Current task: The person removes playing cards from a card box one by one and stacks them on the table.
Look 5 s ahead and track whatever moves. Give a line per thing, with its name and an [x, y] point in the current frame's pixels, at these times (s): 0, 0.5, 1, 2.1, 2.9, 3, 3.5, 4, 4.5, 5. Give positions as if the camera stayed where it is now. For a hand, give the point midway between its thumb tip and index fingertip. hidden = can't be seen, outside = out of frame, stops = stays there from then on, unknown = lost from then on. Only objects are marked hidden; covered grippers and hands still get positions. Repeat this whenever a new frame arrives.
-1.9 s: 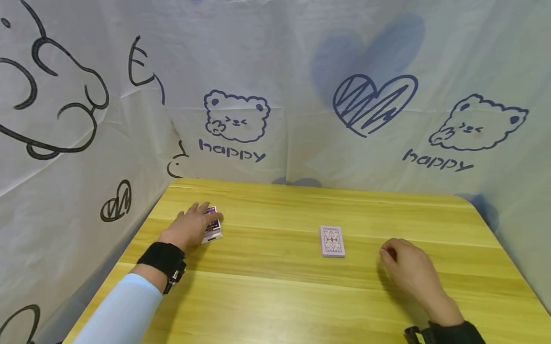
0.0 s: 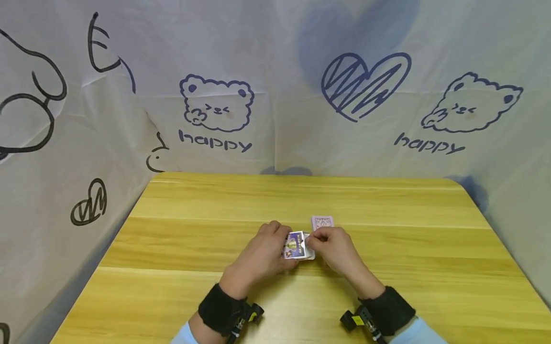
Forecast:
purple and white card box: [295, 246] [295, 247] [293, 244] [287, 236] [284, 235] [285, 236] [289, 241] stops
pink-backed playing card: hidden hidden [303, 240] [296, 232] [333, 220] [336, 224] [327, 231] [325, 232] [324, 233] [320, 228]
left hand: [290, 243] [291, 244] [289, 242] [283, 235] [279, 234] [280, 235] stops
right hand: [305, 239] [304, 245] [305, 239] [304, 236] [341, 207] [341, 209] [327, 212] [324, 213] stops

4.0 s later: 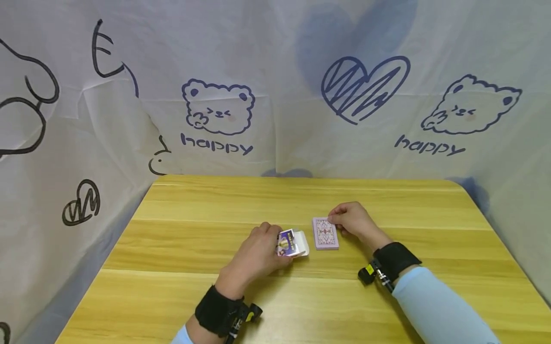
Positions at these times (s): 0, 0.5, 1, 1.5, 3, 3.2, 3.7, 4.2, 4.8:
pink-backed playing card: hidden hidden hidden hidden [304, 239] [303, 238] [300, 237] [300, 230] [333, 218]
right hand: [325, 215] [326, 216] [321, 216] [300, 237] [301, 242] [302, 238] [302, 231] [305, 229] [341, 206]

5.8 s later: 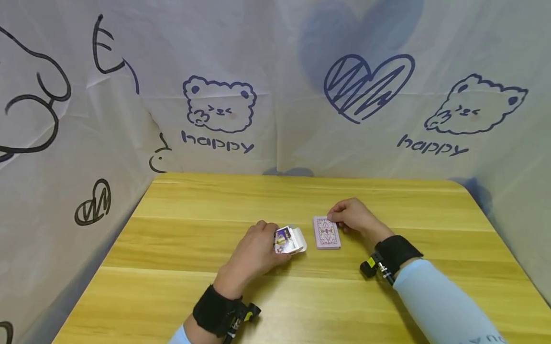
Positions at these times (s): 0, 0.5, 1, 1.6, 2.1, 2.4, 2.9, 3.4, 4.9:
pink-backed playing card: hidden hidden hidden hidden hidden hidden [301, 241] [298, 236] [325, 231]
right hand: [325, 215] [323, 215] [323, 215] [322, 216] [298, 245] [299, 249] [306, 241] [303, 238] [325, 215]

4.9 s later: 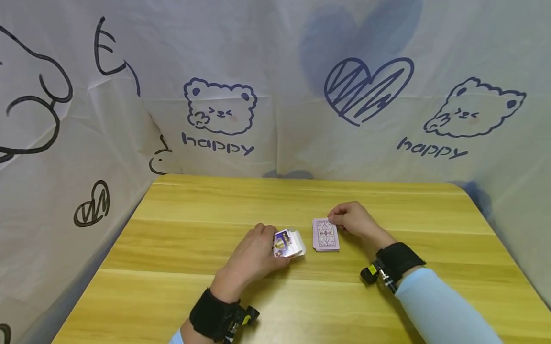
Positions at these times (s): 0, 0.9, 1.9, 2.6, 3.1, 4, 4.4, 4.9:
pink-backed playing card: hidden hidden hidden [301, 244] [301, 241] [301, 236] [301, 235] [333, 223]
right hand: [325, 217] [326, 216] [299, 247] [302, 249] [304, 238] [308, 236] [310, 232] [337, 208]

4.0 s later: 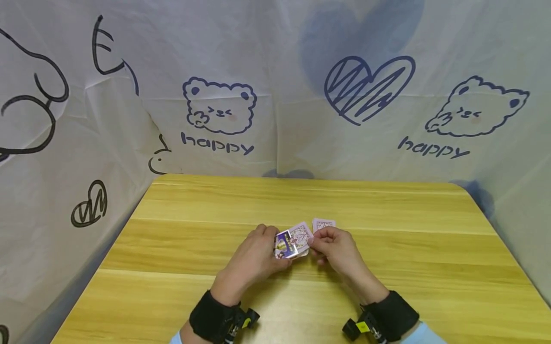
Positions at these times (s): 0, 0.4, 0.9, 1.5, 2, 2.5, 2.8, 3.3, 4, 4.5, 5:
pink-backed playing card: [300, 237] [300, 237] [329, 227] [325, 234] stops
right hand: [308, 237] [310, 233] [338, 208] [326, 217] [327, 219] [328, 215] [318, 219] [299, 245] [301, 251] [307, 236] [311, 228]

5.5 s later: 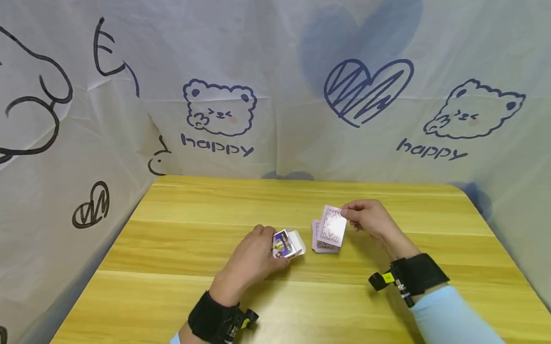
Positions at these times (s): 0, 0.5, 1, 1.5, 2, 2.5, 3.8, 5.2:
pink-backed playing card: [332, 226] [326, 233] [325, 236] [325, 236] [325, 236] [324, 236] [324, 227] [324, 227]
right hand: [336, 210] [327, 216] [325, 220] [325, 220] [325, 221] [326, 220] [297, 249] [304, 240]

